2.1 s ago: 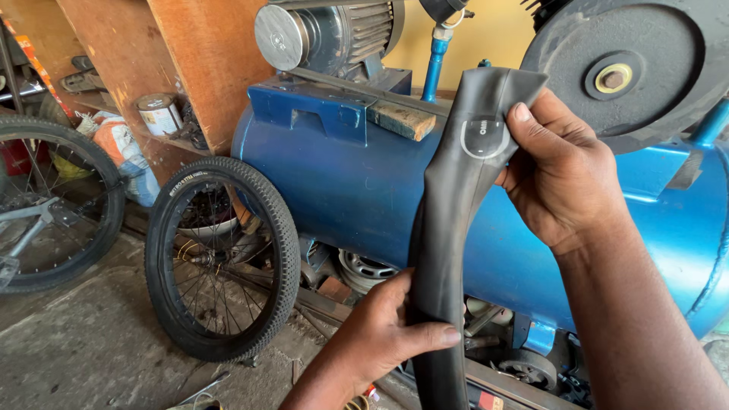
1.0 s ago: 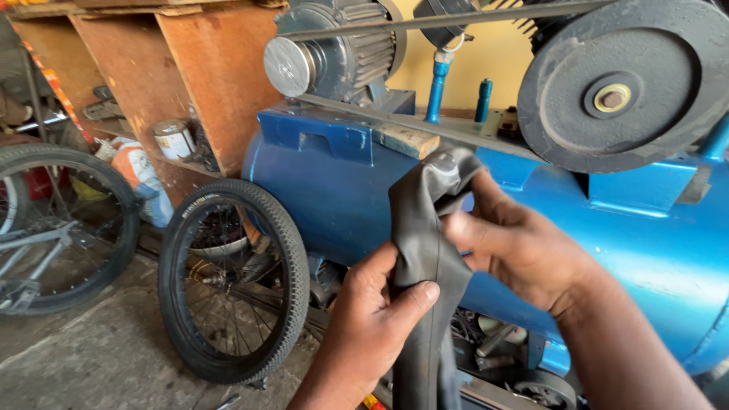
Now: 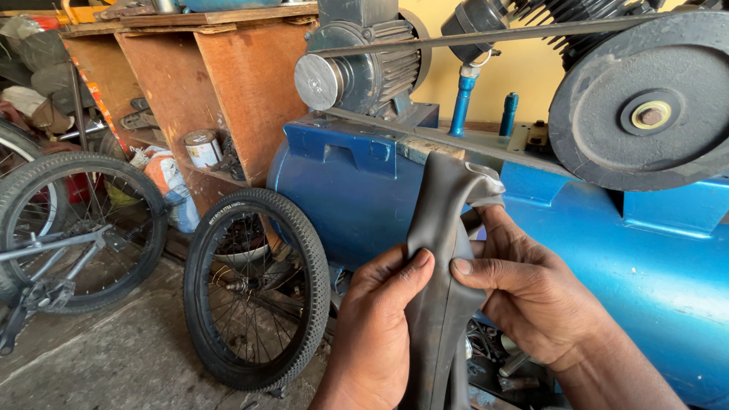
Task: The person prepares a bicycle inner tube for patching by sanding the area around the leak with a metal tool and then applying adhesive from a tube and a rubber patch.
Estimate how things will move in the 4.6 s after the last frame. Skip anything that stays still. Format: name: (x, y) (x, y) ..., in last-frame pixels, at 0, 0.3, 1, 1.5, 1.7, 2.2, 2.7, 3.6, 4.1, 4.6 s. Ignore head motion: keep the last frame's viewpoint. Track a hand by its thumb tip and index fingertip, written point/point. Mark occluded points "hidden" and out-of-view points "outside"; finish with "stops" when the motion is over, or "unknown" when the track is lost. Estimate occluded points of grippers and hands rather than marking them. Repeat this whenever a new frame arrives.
black rubber inner tube: (440, 245) (440, 234) (455, 239) (497, 236) (503, 238) (462, 280) (436, 283) (439, 296) (403, 271) (437, 245)
left hand: (424, 255)/(442, 252) (440, 256)/(447, 275) (459, 293)/(457, 277) (487, 359)/(486, 330) (489, 365)/(503, 341) (466, 310)/(492, 289) (425, 259)/(437, 255) (418, 239)/(434, 243) (372, 218)/(401, 229) (486, 346)/(415, 236)
right hand: (459, 267)/(448, 199) (456, 269)/(454, 215) (482, 226)/(479, 172) (540, 184)/(558, 138) (541, 184)/(568, 138) (486, 234)/(463, 257) (472, 243)/(436, 257) (463, 247)/(432, 258) (422, 294)/(396, 277) (426, 232)/(439, 228)

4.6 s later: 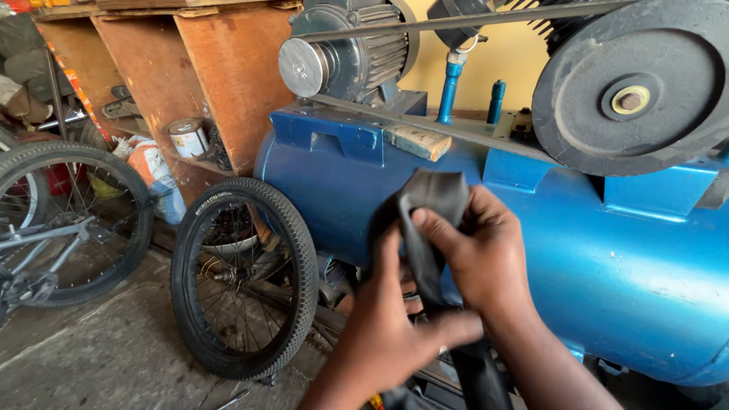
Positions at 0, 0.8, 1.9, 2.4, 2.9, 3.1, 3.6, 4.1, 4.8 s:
black rubber inner tube: (428, 228) (434, 196) (381, 130) (386, 164) (375, 149) (377, 156) (429, 217) (408, 196) (434, 187)
left hand: (477, 326)/(407, 219) (413, 300)/(371, 235) (354, 265)/(366, 268) (354, 251)/(383, 262) (337, 245)/(348, 252) (355, 259)/(342, 226) (480, 108)/(486, 107) (518, 31)/(534, 21) (275, 276)/(264, 266)
right hand: (418, 215)/(430, 211) (476, 189)/(514, 108) (483, 178)/(504, 121) (471, 188)/(486, 157) (510, 165)/(503, 142) (510, 163)/(499, 127) (432, 284)/(424, 282) (419, 297)/(439, 286) (584, 204)/(628, 130)

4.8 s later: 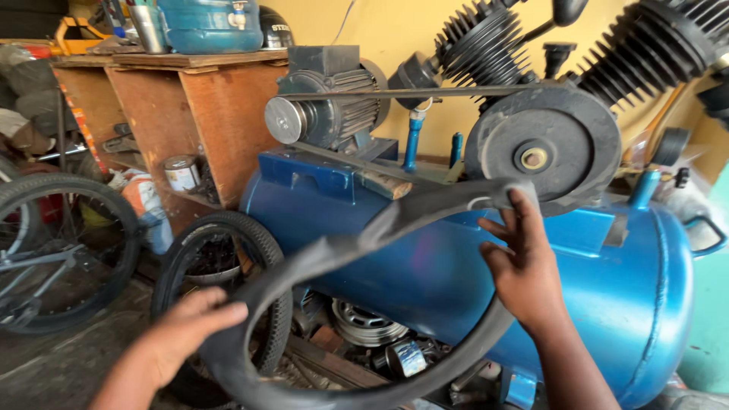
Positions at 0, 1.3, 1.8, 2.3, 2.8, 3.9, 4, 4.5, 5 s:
black rubber inner tube: (376, 233) (458, 227) (410, 176) (360, 194) (380, 276) (368, 260) (373, 276) (389, 299) (377, 266)
left hand: (240, 309)/(233, 301) (386, 168)/(404, 149) (314, 258)/(312, 234) (354, 280)/(317, 244) (373, 334)/(387, 313) (365, 311)/(375, 285) (364, 318)/(387, 296) (369, 320)/(403, 313) (357, 229)/(379, 224)
right hand: (488, 249)/(515, 193) (431, 313)/(421, 294) (474, 169)/(457, 184) (360, 205)/(364, 207) (367, 228)/(360, 208) (387, 214)/(389, 201) (389, 210)/(397, 204) (398, 220)/(416, 218) (417, 207)/(398, 216)

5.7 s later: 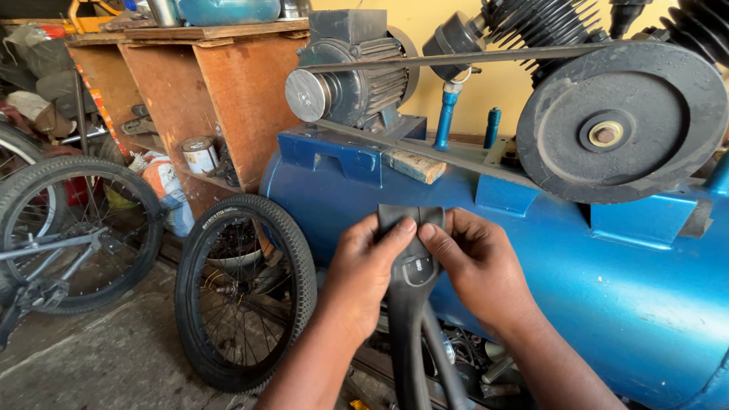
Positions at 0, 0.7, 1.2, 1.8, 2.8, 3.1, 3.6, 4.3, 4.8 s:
black rubber inner tube: (411, 268) (322, 258) (274, 280) (296, 284) (316, 280) (323, 282) (349, 311) (373, 262) (382, 276)
black sanding stick with red end: hidden outside outside outside outside (419, 367) (413, 351) (405, 286) (408, 282)
left hand: (408, 222)/(415, 226) (310, 210)/(311, 212) (273, 256)/(271, 240) (308, 288)/(299, 254) (308, 281)/(308, 256) (319, 283)/(324, 258) (341, 317)/(356, 285) (382, 309)/(354, 257) (367, 320)/(381, 274)
right hand: (427, 230)/(424, 246) (406, 243)/(400, 253) (382, 391)/(383, 380) outside/(437, 408) outside/(426, 406) (411, 376)/(411, 354) (399, 273)/(394, 291) (413, 222)/(392, 214) (392, 243)/(428, 208)

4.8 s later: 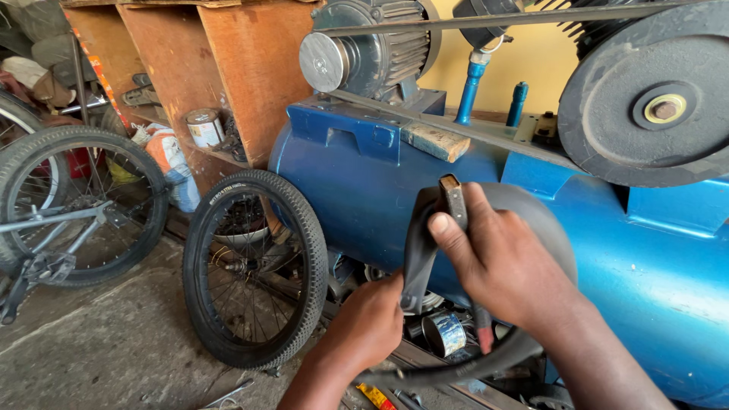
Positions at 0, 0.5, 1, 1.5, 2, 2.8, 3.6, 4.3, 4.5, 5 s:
black rubber inner tube: (419, 256) (428, 318) (393, 265) (386, 275) (378, 271) (364, 265) (355, 281) (368, 272) (370, 273) (354, 332)
black sanding stick with red end: (468, 264) (459, 330) (450, 296) (438, 284) (443, 295) (452, 278) (390, 280) (394, 241) (393, 301) (376, 308)
left hand: (398, 301)/(414, 254) (397, 319)/(430, 306) (395, 272)/(403, 260) (392, 275)/(390, 260) (378, 262)/(383, 254) (367, 265)/(370, 247) (367, 269)/(371, 257) (373, 271)/(385, 253) (371, 272)/(385, 258) (364, 280)/(383, 254)
right hand: (438, 221)/(476, 183) (437, 241)/(428, 271) (413, 265)/(419, 258) (409, 254)/(422, 238) (427, 234)/(432, 242) (440, 239)/(448, 217) (378, 300)/(379, 235) (382, 222)/(391, 181) (393, 313)/(390, 253) (367, 332)/(374, 265)

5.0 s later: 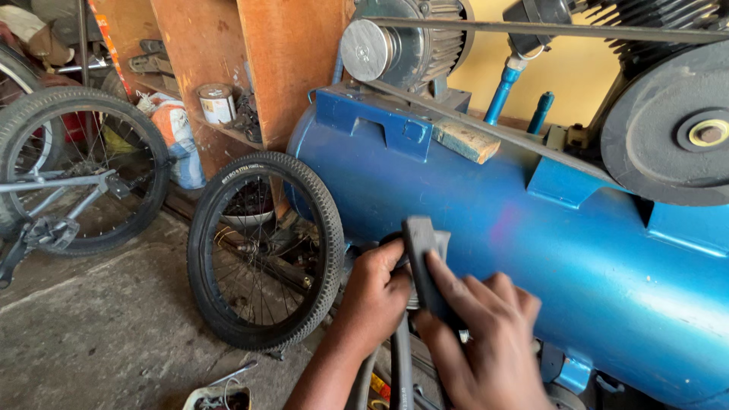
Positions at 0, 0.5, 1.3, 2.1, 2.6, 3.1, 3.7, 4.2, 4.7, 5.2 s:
black rubber inner tube: (401, 319) (406, 331) (410, 324) (419, 268) (411, 351) (398, 373) (433, 266) (448, 286) (440, 273) (447, 271)
black sanding stick with red end: (435, 296) (446, 291) (443, 302) (469, 298) (453, 306) (451, 283) (497, 219) (504, 215) (503, 275) (501, 297)
left hand: (412, 268)/(434, 242) (418, 270)/(428, 259) (416, 272)/(434, 257) (417, 264)/(430, 254) (430, 272)/(446, 259) (425, 278)/(437, 267) (433, 266)/(443, 249) (445, 294)/(453, 283) (436, 278)/(453, 251) (441, 280)/(464, 265)
right hand: (425, 320)/(433, 252) (435, 271)/(445, 221) (434, 317)/(439, 260) (469, 302)/(463, 238) (440, 327)/(451, 262) (452, 247)/(459, 201) (507, 183)/(500, 163) (517, 177)/(488, 179) (497, 253)/(501, 204) (505, 294)/(491, 229)

